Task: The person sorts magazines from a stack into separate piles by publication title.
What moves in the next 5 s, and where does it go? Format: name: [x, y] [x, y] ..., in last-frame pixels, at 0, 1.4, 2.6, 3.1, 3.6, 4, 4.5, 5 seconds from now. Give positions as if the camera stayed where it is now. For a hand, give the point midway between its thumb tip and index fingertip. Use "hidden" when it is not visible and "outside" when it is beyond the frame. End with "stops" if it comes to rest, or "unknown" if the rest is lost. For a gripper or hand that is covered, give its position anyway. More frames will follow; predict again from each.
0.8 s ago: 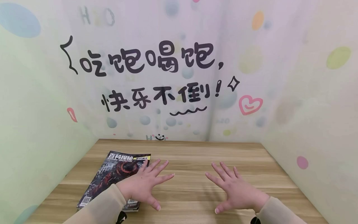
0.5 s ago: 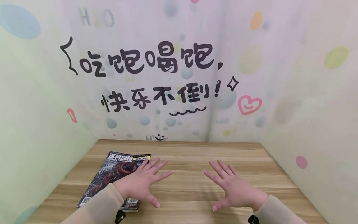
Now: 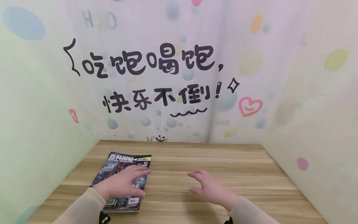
dark-covered science magazine: [117, 179] [118, 178] [161, 175] [176, 173] [187, 172] stops
left hand: [148, 180] [99, 175] [140, 173] [155, 173] [166, 171] stops
right hand: [187, 181] [140, 176] [180, 175] [196, 175] [206, 174] stops

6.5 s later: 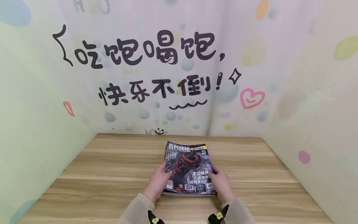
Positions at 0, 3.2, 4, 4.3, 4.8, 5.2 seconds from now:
dark-covered science magazine: [189, 166] [235, 166] stops
left hand: [167, 166] [226, 175] [187, 160] [173, 161] [167, 168] [168, 169]

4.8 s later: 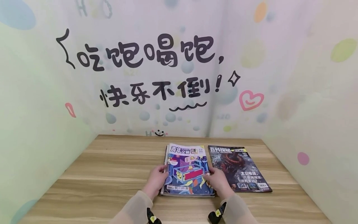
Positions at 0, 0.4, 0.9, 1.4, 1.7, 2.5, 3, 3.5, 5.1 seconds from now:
purple cartoon-cover magazine: [188, 168] [188, 168] [188, 167] [188, 167] [188, 167] [187, 167] [187, 167] [164, 161] [132, 167]
left hand: [167, 169] [168, 170] [169, 169] [169, 170] [168, 170] [168, 169] [166, 170] [146, 166] [116, 167]
right hand: [206, 171] [207, 173] [207, 173] [207, 172] [207, 171] [208, 171] [207, 172] [185, 164] [152, 170]

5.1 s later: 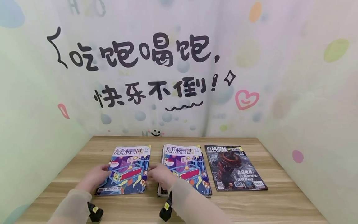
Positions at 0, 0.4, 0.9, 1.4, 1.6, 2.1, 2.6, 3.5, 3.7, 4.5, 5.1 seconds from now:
left hand: [111, 169] [138, 166] [159, 166] [165, 168] [164, 169] [164, 171] [166, 169] [163, 169] [163, 169] [165, 171] [158, 168]
right hand: [148, 171] [163, 165] [187, 163] [201, 166] [202, 168] [203, 170] [203, 171] [204, 167] [204, 168] [204, 170] [199, 166]

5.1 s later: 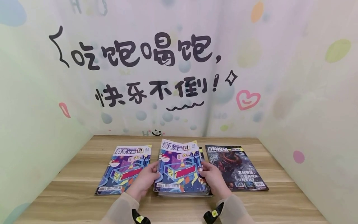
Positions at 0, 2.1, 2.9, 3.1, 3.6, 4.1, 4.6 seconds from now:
purple cartoon-cover magazine: [180, 166] [121, 174] stops
right hand: [200, 166] [142, 176] [177, 167] [186, 166] [200, 168] [202, 170] [202, 170]

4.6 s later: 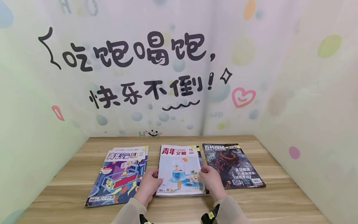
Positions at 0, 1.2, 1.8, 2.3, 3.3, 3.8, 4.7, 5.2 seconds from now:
white magazine with red title and blue popsicle: [180, 169] [180, 166] [180, 166] [181, 167] [181, 168] [168, 167] [122, 178] [117, 181]
left hand: [160, 174] [160, 170] [160, 170] [161, 171] [161, 172] [147, 172] [101, 186] [95, 187]
right hand: [199, 169] [198, 172] [201, 170] [201, 171] [201, 170] [189, 169] [144, 177] [137, 182]

